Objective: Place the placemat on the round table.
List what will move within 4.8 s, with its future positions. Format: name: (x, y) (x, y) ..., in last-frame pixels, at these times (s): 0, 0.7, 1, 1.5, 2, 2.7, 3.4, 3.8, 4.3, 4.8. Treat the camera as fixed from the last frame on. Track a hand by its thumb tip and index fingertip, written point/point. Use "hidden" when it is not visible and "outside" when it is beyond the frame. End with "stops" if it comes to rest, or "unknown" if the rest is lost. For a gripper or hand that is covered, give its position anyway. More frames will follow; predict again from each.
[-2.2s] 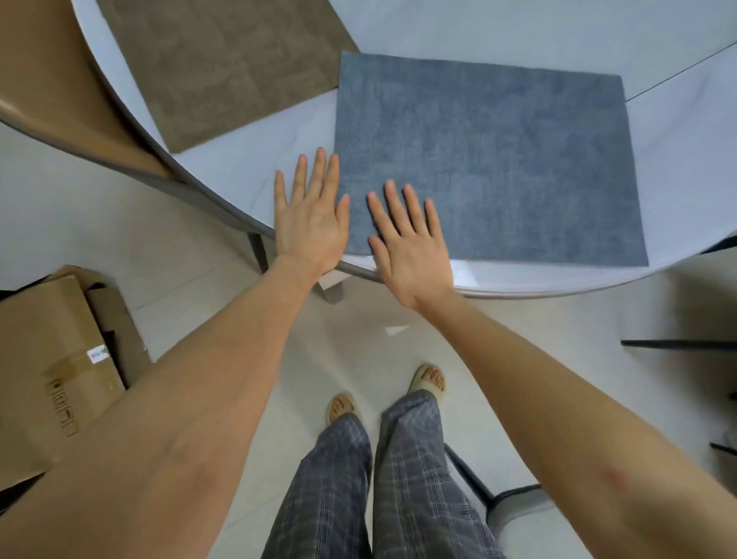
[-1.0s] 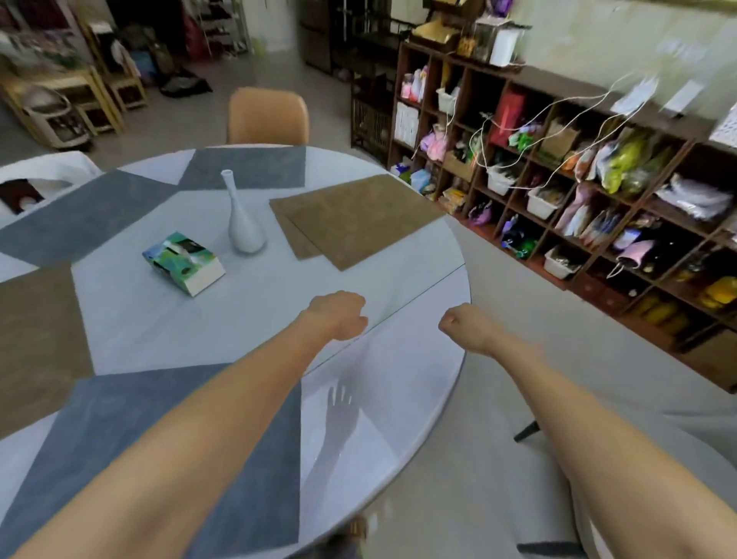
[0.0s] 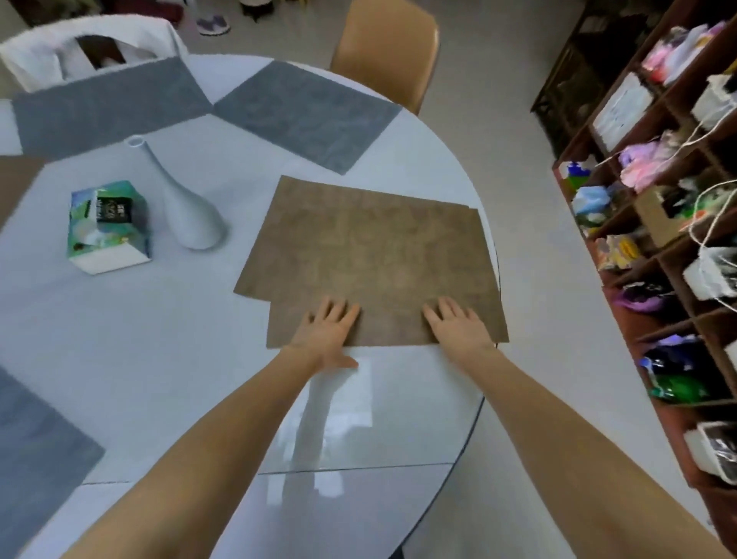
brown placemat: (386, 277) (390, 272) (321, 301) (196, 460) (229, 477) (248, 477) (267, 473) (258, 479) (257, 483) (257, 485)
left hand: (358, 361)/(356, 300) (332, 324)/(364, 290) (281, 351)/(310, 317) outside/(148, 515) outside/(213, 544) outside/(232, 550) outside/(252, 543) outside/(244, 546) stops
right hand: (453, 334)/(426, 300) (469, 319)/(437, 307) (447, 341)/(400, 320) (327, 501)/(288, 458) (362, 529)/(329, 484) (381, 535)/(347, 498) (392, 526)/(360, 489) (392, 526)/(355, 489) stops

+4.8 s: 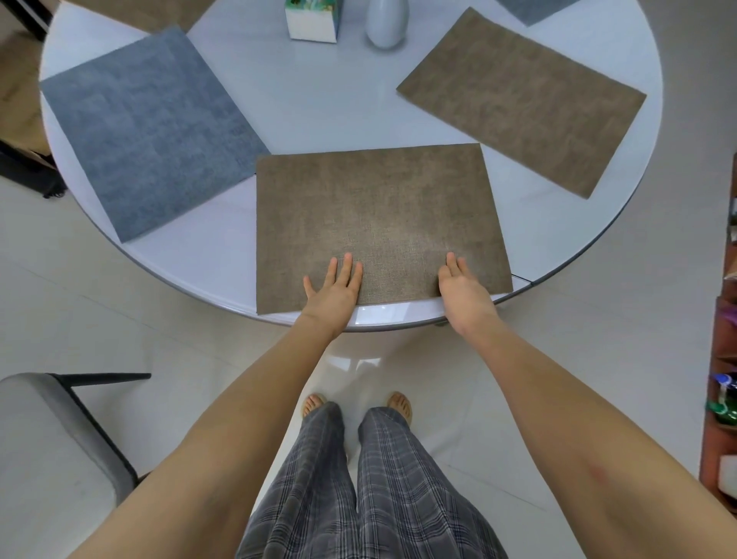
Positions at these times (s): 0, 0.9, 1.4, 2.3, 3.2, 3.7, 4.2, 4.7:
left hand: (328, 303)/(355, 259) (328, 302)/(355, 259) (398, 297)/(378, 245) (396, 296)/(379, 245) (376, 227)/(357, 221) (390, 191)/(376, 166) (355, 172)/(353, 148) (276, 216)/(251, 192)
right hand: (464, 297)/(445, 262) (463, 292)/(447, 265) (416, 281)/(426, 252) (408, 293)/(417, 256) (481, 238)/(503, 216) (438, 163)/(449, 138) (373, 188)/(388, 163) (370, 187)/(386, 164)

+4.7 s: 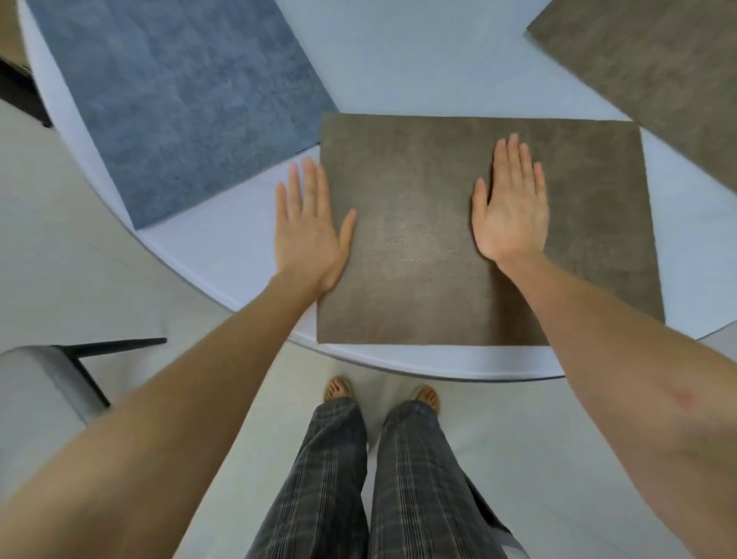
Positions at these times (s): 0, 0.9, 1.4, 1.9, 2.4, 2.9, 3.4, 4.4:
brown placemat: (656, 69) (656, 69) (656, 69) (656, 69) (686, 82) (730, 26) outside outside
left hand: (350, 210)/(315, 170) (368, 266)/(349, 240) outside (674, 118)/(652, 86) (658, 113)/(677, 41) (719, 50)/(683, 37) outside outside
right hand: (484, 180)/(507, 146) (603, 343)/(625, 305) outside outside (712, 133)/(703, 92) outside outside outside

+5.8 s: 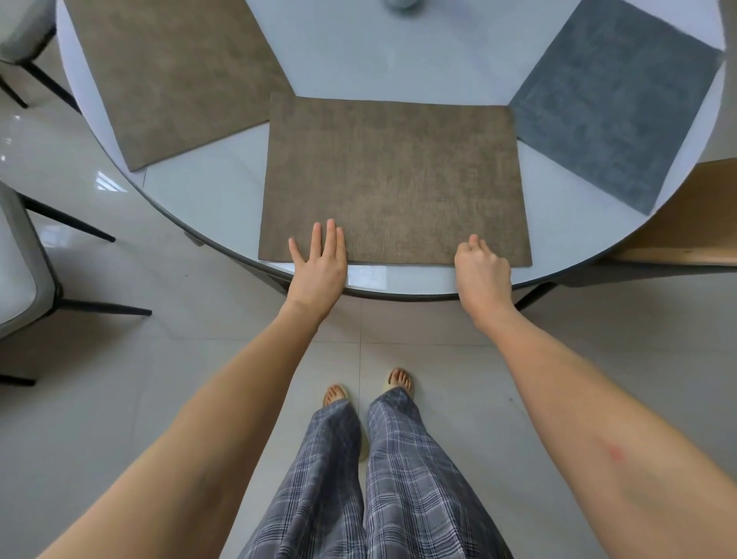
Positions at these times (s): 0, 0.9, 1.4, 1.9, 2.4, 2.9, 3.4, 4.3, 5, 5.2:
left hand: (321, 263)/(334, 225) (321, 264)/(334, 227) (359, 207)/(351, 177) (382, 220)/(364, 187) (424, 157)/(417, 125) (436, 140)/(438, 114) (309, 132)/(297, 103) (286, 217)/(279, 185) (438, 229)/(434, 196) (439, 226)/(438, 194)
right hand: (486, 276)/(471, 264) (484, 280)/(471, 272) (425, 226)/(431, 207) (498, 244)/(524, 218) (448, 159)/(462, 128) (483, 130)/(511, 105) (352, 166)/(376, 139) (428, 229)/(451, 203) (487, 250)/(505, 220) (497, 237)/(524, 212)

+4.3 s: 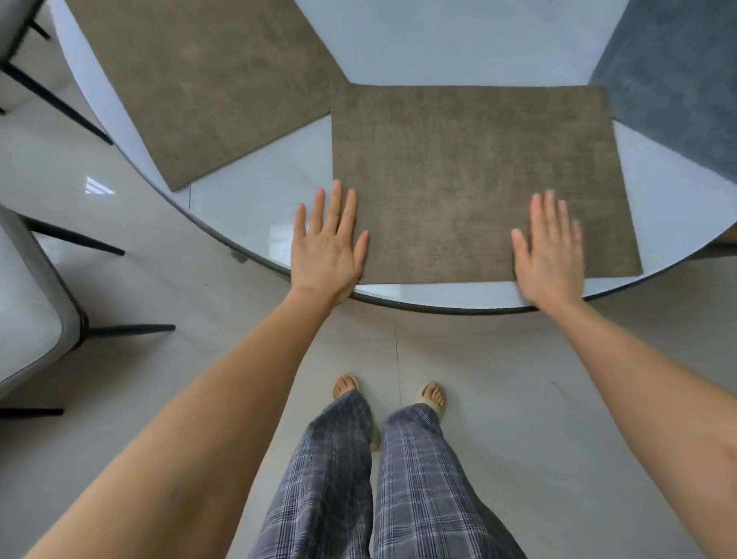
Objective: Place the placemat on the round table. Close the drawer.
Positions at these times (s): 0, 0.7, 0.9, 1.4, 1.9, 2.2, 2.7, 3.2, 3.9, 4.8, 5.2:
left hand: (360, 232)/(345, 196) (530, 230)/(519, 192) (531, 227)/(525, 189) (568, 221)/(549, 213) outside outside outside outside outside outside outside
right hand: (518, 232)/(540, 199) (585, 250)/(602, 214) (597, 234)/(625, 202) (666, 277)/(668, 252) outside outside outside outside outside outside outside

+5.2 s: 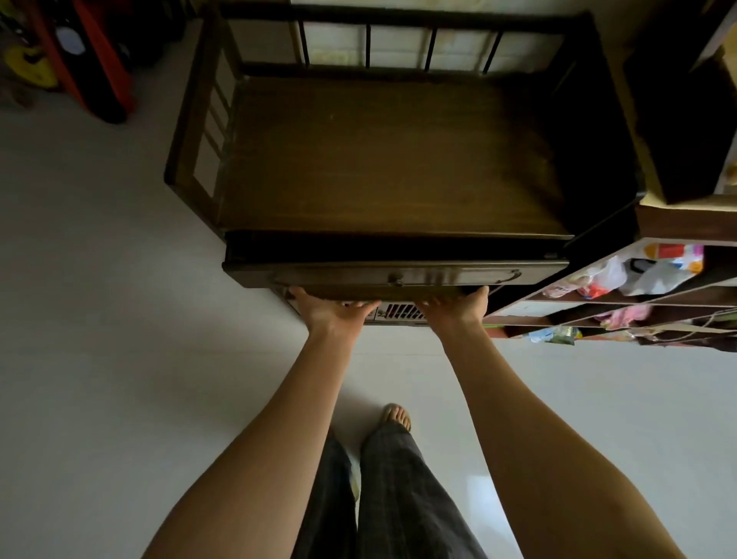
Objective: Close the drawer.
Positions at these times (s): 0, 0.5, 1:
left hand: (298, 274)/(335, 271) (301, 247)/(324, 255) (306, 232)/(330, 238)
right hand: (474, 278)/(448, 277) (478, 252)/(435, 260) (476, 237)/(429, 240)

